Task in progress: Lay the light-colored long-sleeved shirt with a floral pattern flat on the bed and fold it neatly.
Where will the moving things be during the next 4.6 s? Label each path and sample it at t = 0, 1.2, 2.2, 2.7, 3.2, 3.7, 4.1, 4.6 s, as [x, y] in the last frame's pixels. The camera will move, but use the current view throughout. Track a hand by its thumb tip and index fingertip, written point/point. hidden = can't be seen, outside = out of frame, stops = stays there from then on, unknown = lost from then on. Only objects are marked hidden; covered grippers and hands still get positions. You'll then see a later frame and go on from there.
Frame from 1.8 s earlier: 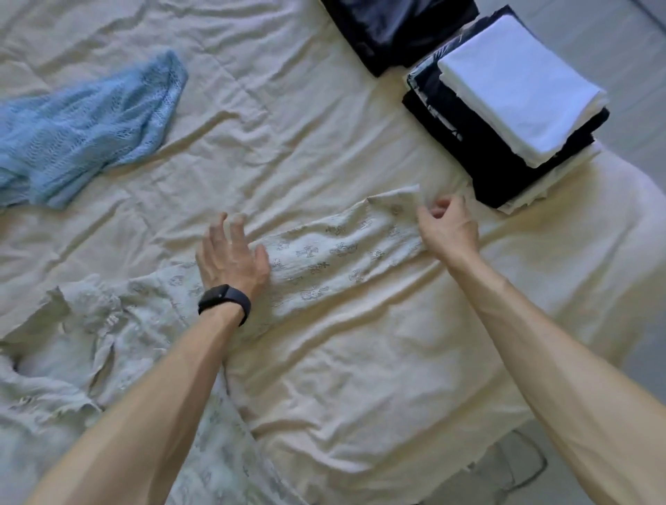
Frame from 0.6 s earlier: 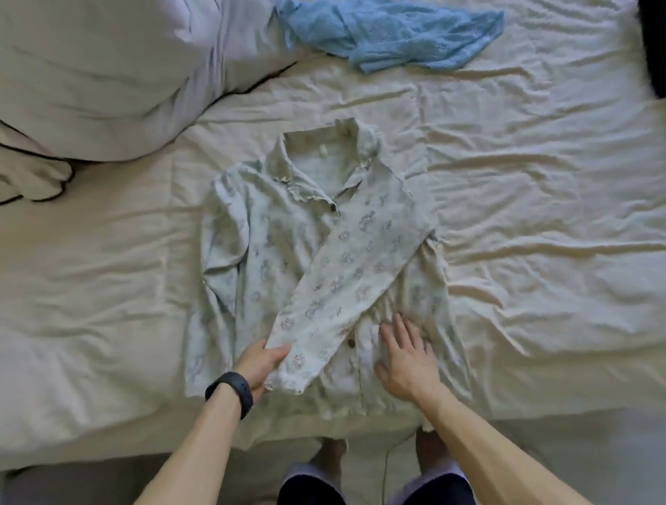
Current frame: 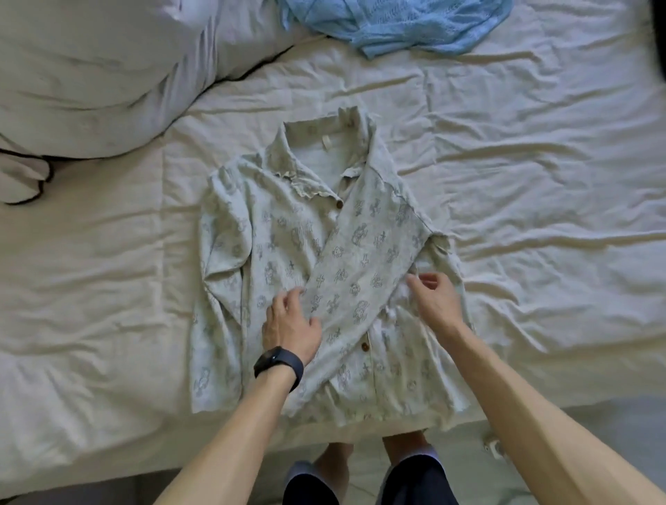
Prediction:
light floral long-sleeved shirt: [331, 286] [362, 252] [336, 266] [326, 270] [291, 277] [262, 266] [189, 250] [221, 347]
left hand: [312, 315]/[300, 289] [416, 143]/[403, 145] [291, 339]/[288, 340] [214, 367]/[197, 361] [7, 322]/[6, 328] [66, 335]/[63, 348] outside [48, 338]/[50, 342]
right hand: [405, 274]/[415, 276] [443, 214]/[441, 221] [359, 327]/[368, 325] [267, 345]/[278, 344] [235, 322]/[250, 290] [137, 306]/[141, 283] [74, 265]/[102, 283] [54, 283]/[46, 291]

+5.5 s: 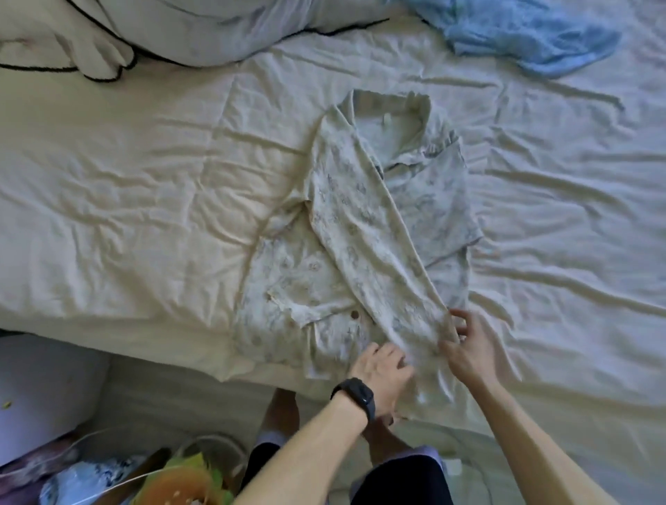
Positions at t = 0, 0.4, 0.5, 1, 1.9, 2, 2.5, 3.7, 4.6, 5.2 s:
light floral long-sleeved shirt: [364, 255] [377, 255] [373, 250] [360, 230] [341, 219] [344, 222] [361, 236] [369, 268] [344, 391] [353, 259]
left hand: [386, 391]/[403, 366] [367, 351]/[385, 332] [355, 320]/[367, 301] [295, 197]/[294, 184] [265, 181]/[264, 190] [272, 181]/[263, 171] [303, 207]/[303, 181] [243, 345]/[236, 353] [122, 447]/[129, 415] [235, 181]/[234, 182]
right hand: [441, 342]/[447, 316] [453, 337]/[462, 327] [442, 317]/[453, 301] [337, 135]/[353, 127] [295, 123]/[299, 121] [319, 127]/[330, 117] [400, 289]/[421, 267] [456, 403]/[452, 408] outside [503, 251]/[504, 243]

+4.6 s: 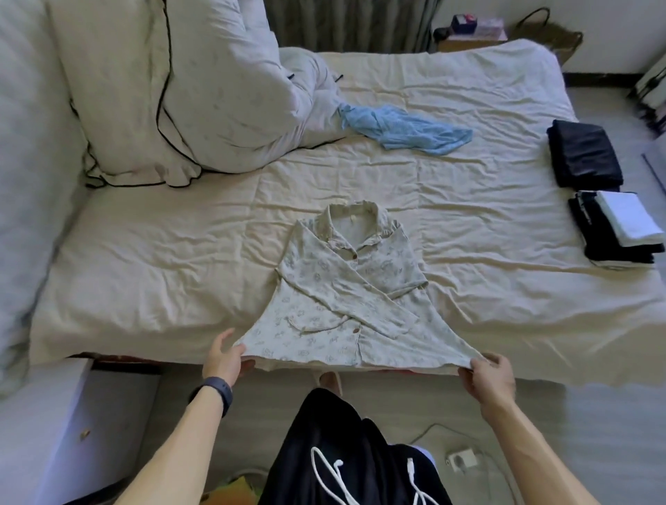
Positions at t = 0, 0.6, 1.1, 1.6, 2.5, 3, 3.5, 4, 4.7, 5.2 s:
light floral long-sleeved shirt: [354, 292] [347, 248] [351, 241] [352, 241] [349, 234] [349, 236] [349, 239] [350, 233] [348, 227] [311, 227]
left hand: [241, 347]/[240, 334] [276, 219]/[275, 220] [287, 205]/[285, 209] [294, 202]/[287, 202] [340, 260]/[339, 243] [287, 262]/[268, 275] [294, 274]/[275, 284] [415, 272]/[415, 264] [395, 240]/[393, 234] [301, 247]/[301, 242]
right hand: [476, 366]/[477, 356] [424, 231]/[423, 226] [416, 204]/[413, 203] [412, 205]/[416, 208] [347, 259]/[355, 243] [411, 267]/[427, 284] [414, 277]/[422, 285] [416, 237]/[422, 240] [392, 223]/[395, 224] [329, 201]/[328, 188]

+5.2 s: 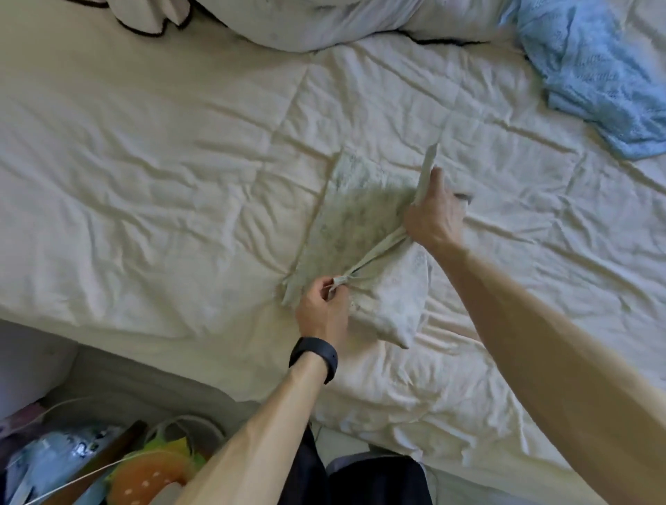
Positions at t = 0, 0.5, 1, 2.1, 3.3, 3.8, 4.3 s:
light floral long-sleeved shirt: [369, 250] [345, 257] [356, 244] [364, 251] stops
left hand: [341, 285]/[345, 281] [286, 295]/[286, 288] [330, 207]/[304, 187] [406, 175]/[411, 173] [365, 189]/[388, 175] [328, 268]/[320, 231] [307, 289]/[290, 291]
right hand: [422, 209]/[430, 176] [340, 196]/[363, 181] [401, 231]/[412, 228] [420, 200]/[424, 184] [423, 230]/[427, 217] [395, 237]/[420, 217] [374, 316]/[375, 320]

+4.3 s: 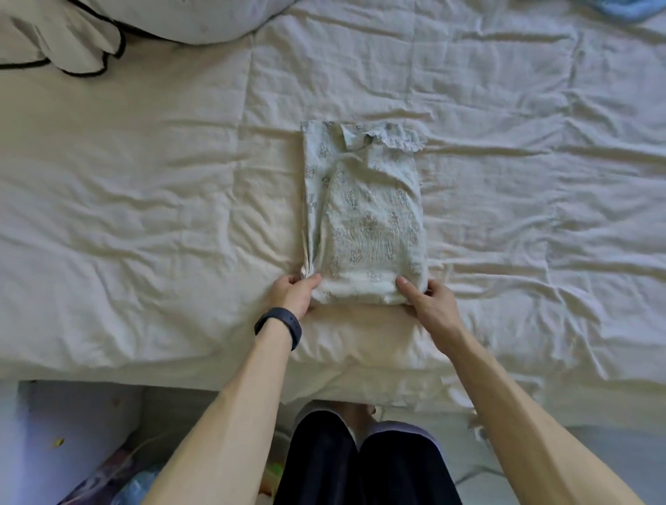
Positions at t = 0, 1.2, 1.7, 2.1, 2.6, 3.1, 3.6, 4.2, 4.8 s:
light floral long-sleeved shirt: [365, 217] [453, 317] [453, 316] [447, 317] [444, 320] [448, 318] [456, 319] [437, 308] [437, 309]
left hand: [319, 272]/[303, 279] [444, 304]/[457, 264] [397, 226]/[378, 217] [400, 269]/[381, 249] [401, 267]/[397, 252] [454, 324]/[470, 290] [460, 360]/[477, 317] [493, 434]/[481, 378] [451, 408]/[467, 386]
right hand: [396, 279]/[399, 284] [473, 315]/[504, 292] [524, 334]/[536, 340] [502, 344]/[522, 335] [503, 348]/[522, 339] [470, 310]/[496, 286] [525, 330]/[557, 312] [511, 328]/[521, 309] [518, 328]/[529, 336]

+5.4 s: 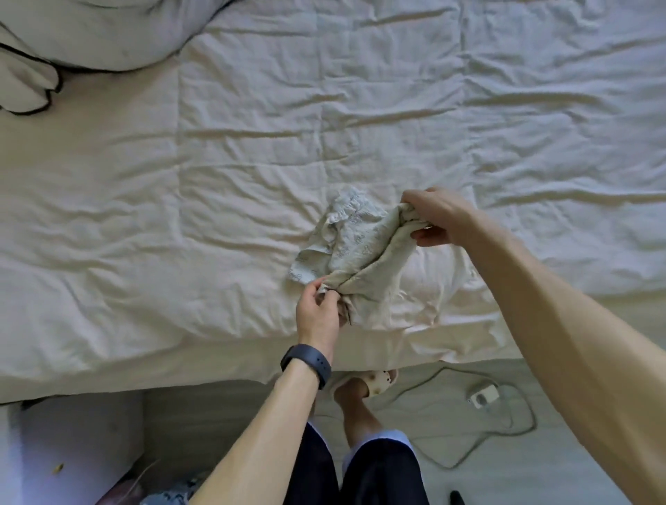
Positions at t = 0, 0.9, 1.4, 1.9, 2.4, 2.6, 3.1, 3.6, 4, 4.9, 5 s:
light floral long-sleeved shirt: [362, 255] [341, 246] [340, 253] [404, 288] outside outside hidden outside outside outside outside
left hand: [334, 294]/[334, 279] [325, 254]/[311, 228] [319, 261]/[304, 292] [381, 254]/[363, 244] outside unknown
right hand: [405, 204]/[407, 212] [350, 202]/[354, 185] [346, 210]/[365, 208] [449, 284]/[445, 274] outside outside unknown

